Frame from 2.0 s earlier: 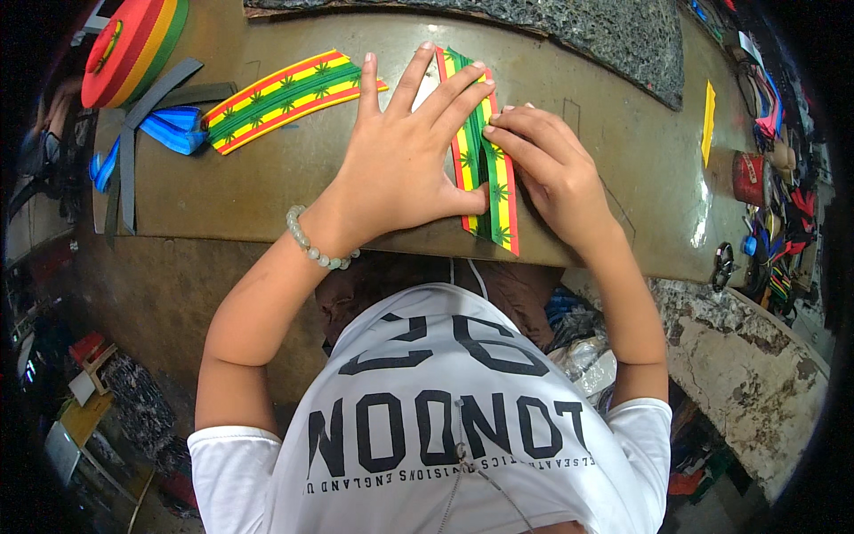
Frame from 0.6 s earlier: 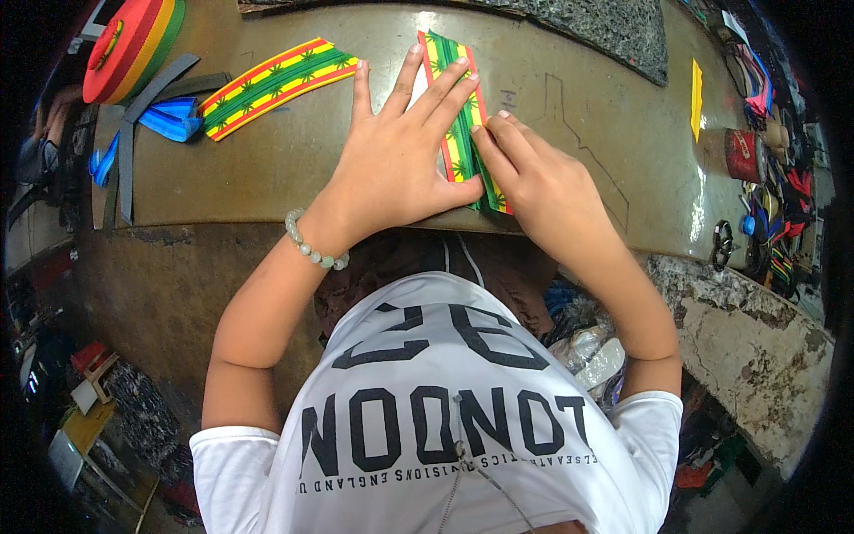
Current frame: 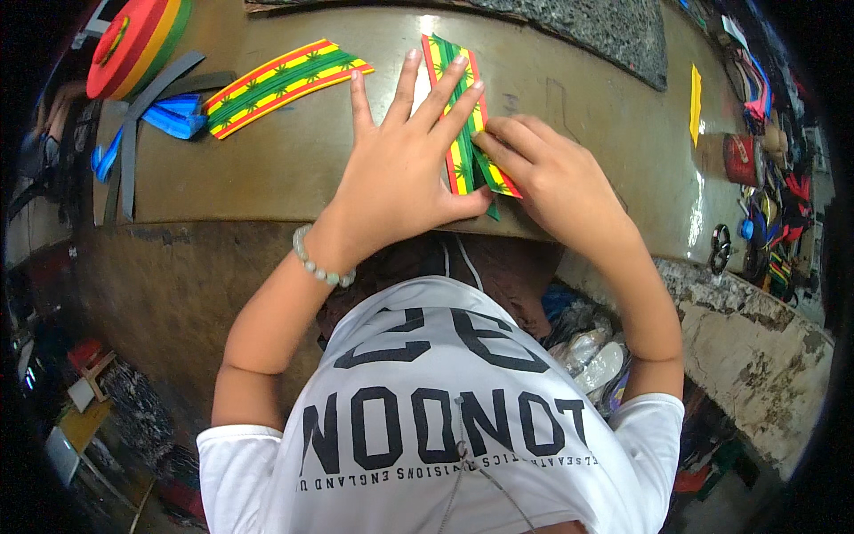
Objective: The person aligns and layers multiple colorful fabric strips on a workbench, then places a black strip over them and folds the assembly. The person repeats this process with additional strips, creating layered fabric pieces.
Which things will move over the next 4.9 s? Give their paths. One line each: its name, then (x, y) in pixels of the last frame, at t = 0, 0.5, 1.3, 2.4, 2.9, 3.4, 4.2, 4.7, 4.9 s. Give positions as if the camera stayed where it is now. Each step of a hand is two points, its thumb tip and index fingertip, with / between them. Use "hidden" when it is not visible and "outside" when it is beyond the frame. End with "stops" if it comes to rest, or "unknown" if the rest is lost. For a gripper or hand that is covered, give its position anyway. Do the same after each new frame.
left hand: (473, 189)/(479, 90) (473, 200)/(475, 103) (468, 201)/(479, 107) (462, 208)/(471, 124) (475, 202)/(472, 122) (477, 202)/(473, 121) (479, 205)/(474, 122) (478, 203)/(475, 121) (474, 201)/(478, 117)
right hand: (509, 174)/(490, 138) (501, 180)/(483, 143) (513, 195)/(484, 156) (505, 212)/(492, 177) (503, 202)/(487, 168) (509, 186)/(493, 163) (509, 204)/(488, 175) (502, 198)/(493, 169) (495, 192)/(497, 165)

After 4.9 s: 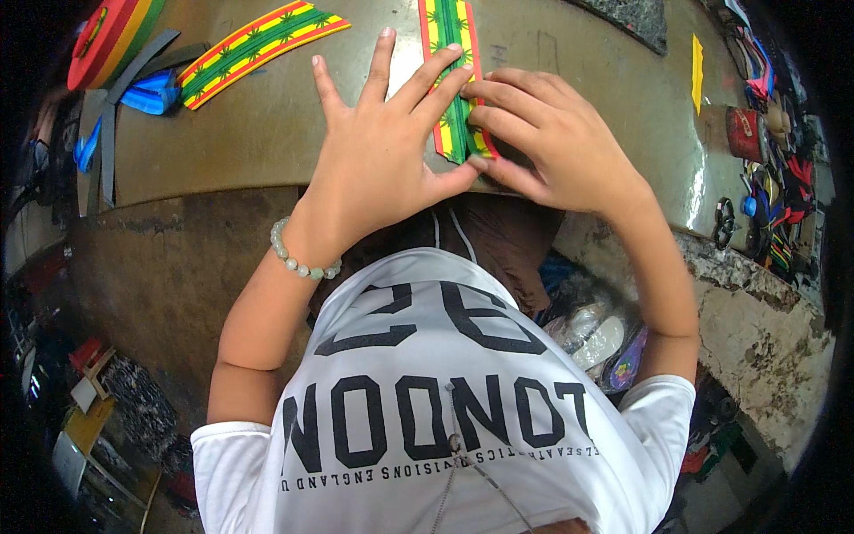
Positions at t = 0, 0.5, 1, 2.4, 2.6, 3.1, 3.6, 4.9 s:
red, yellow and green leaf-patterned strip: (454, 72) (452, 77) (454, 82) (455, 78) (453, 76) (454, 82) (439, 87) (428, 40)
yellow fabric strip: (697, 73) (697, 73) (697, 73) (697, 73) (697, 73) (697, 73) (697, 73) (680, 31)
left hand: (463, 160)/(465, 71) (457, 167)/(469, 71) (443, 166)/(465, 83) (446, 168)/(463, 86) (458, 172)/(448, 62) (470, 185)/(441, 60) (432, 92)/(430, 53) (440, 141)/(432, 76)
right hand: (485, 149)/(486, 120) (491, 178)/(477, 133) (490, 208)/(477, 148) (486, 229)/(481, 150) (495, 233)/(493, 166) (458, 23)/outside (499, 23)/(489, 13) (669, 73)/(668, 71)

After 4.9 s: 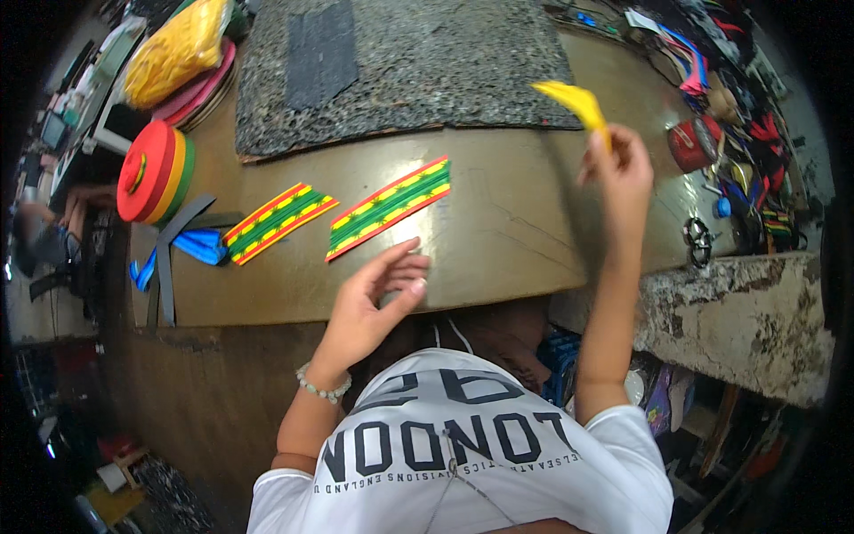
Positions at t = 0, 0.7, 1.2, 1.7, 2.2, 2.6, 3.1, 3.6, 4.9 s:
red, yellow and green leaf-patterned strip: (391, 207) (404, 208) (647, 202) (458, 331) (518, 338) (419, 322) (420, 302) (413, 301) (427, 301)
yellow fabric strip: (580, 103) (404, 293) (483, 271) (435, 290) (443, 278) stops
left hand: (413, 279)/(401, 231) (351, 288)/(341, 287) (419, 266)/(424, 251) (375, 295)/(382, 283) (386, 270)/(380, 259) (356, 276)/(346, 265) (368, 294)/(363, 283) (376, 292)/(367, 283) (379, 311)/(398, 284)
right hand: (584, 148)/(587, 144) (401, 228)/(396, 199) (640, 207)/(634, 185) (463, 343)/(460, 332) (523, 337)/(517, 321) (410, 317)/(419, 307) (403, 292)/(416, 287) (397, 290)/(416, 288) (451, 289)/(470, 290)

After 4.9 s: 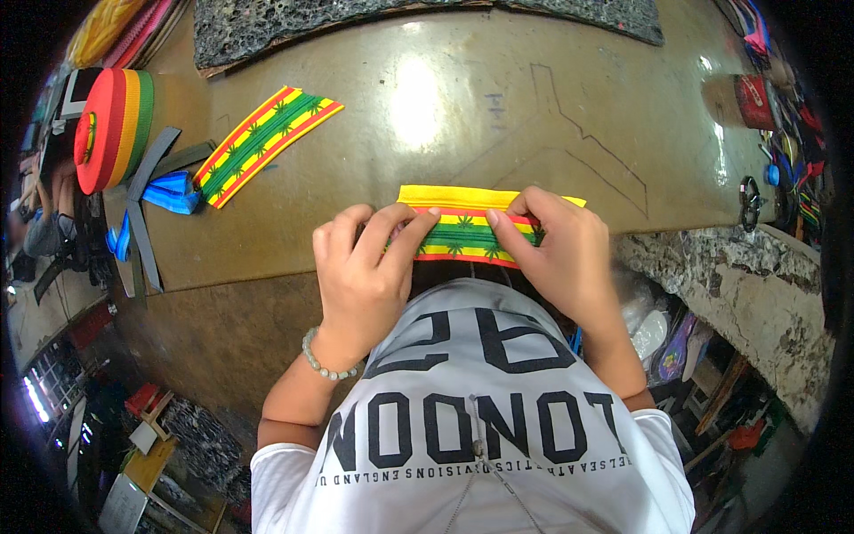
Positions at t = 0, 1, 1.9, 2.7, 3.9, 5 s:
red, yellow and green leaf-patterned strip: (470, 236) (473, 239) (465, 234) (466, 221) (435, 218) (299, 225)
yellow fabric strip: (490, 199) (481, 202) (487, 198) (479, 185) (488, 235) (543, 123)
left hand: (404, 245)/(430, 211) (452, 261)/(484, 224) (488, 261)/(524, 220) (417, 228)/(391, 202) (473, 197)/(462, 179) (152, 313)/(141, 255)
right hand: (497, 218)/(520, 219) (538, 223)/(554, 229) (557, 222)/(572, 231) (491, 207)/(489, 173) (495, 205)/(489, 189) (622, 94)/(607, 89)

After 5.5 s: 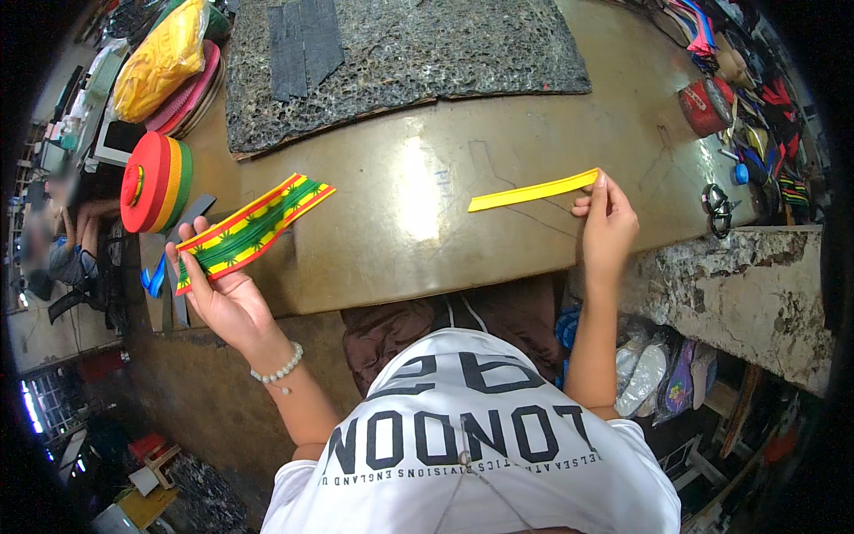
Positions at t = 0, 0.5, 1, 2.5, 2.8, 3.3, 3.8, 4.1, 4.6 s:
red, yellow and green leaf-patterned strip: (247, 236) (298, 233) (340, 256) (515, 272) (493, 300) (491, 276) (434, 260) stops
yellow fabric strip: (536, 192) (595, 187) (570, 202) (472, 205) (472, 205) (468, 213) (452, 224) stops
left hand: (180, 257)/(174, 237) (228, 229)/(212, 198) (291, 211)/(297, 185) (470, 292)/(469, 287) (448, 295)/(445, 293) (400, 243)/(387, 235) (378, 262)/(373, 249) stops
right hand: (597, 178)/(592, 171) (598, 198)/(652, 172) (620, 178)/(629, 185) (535, 244)/(541, 231) (488, 293)/(489, 281) (467, 278)/(474, 270) (410, 251)/(424, 246) stops

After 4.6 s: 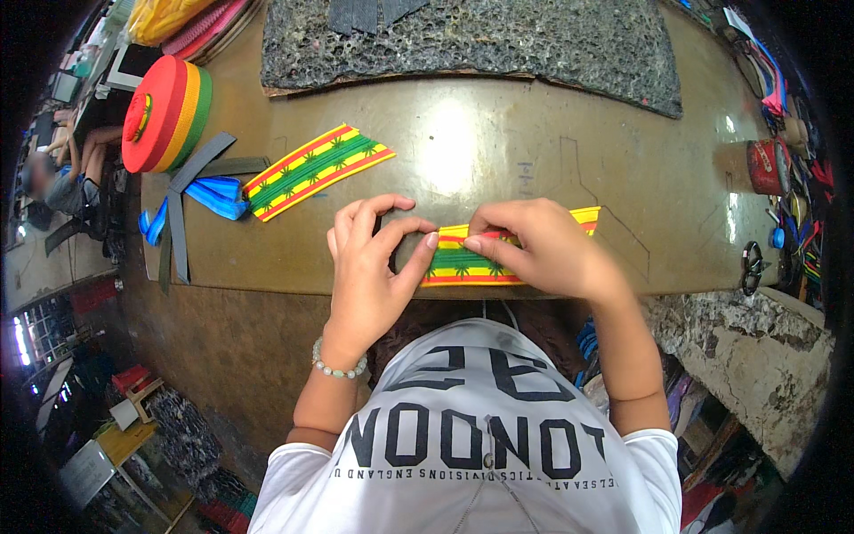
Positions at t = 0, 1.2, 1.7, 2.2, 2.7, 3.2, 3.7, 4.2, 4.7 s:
yellow fabric strip: (518, 223) (521, 222) (503, 218) (501, 218) (493, 224) (500, 223) stops
left hand: (432, 246)/(425, 232) (444, 277)/(458, 236) (460, 280)/(461, 235) (469, 284)/(467, 237) (490, 277)/(494, 234) (490, 282)/(498, 234) (522, 274)/(533, 236) (528, 277)/(541, 231) (548, 275)/(551, 228)
right hand: (471, 246)/(481, 238) (467, 238)/(486, 236) (524, 223)/(544, 229) (523, 221)/(544, 226) (515, 237)/(541, 238) (540, 228)/(561, 234) (547, 228)/(563, 231) (563, 227)/(574, 233) (577, 225)/(581, 232)

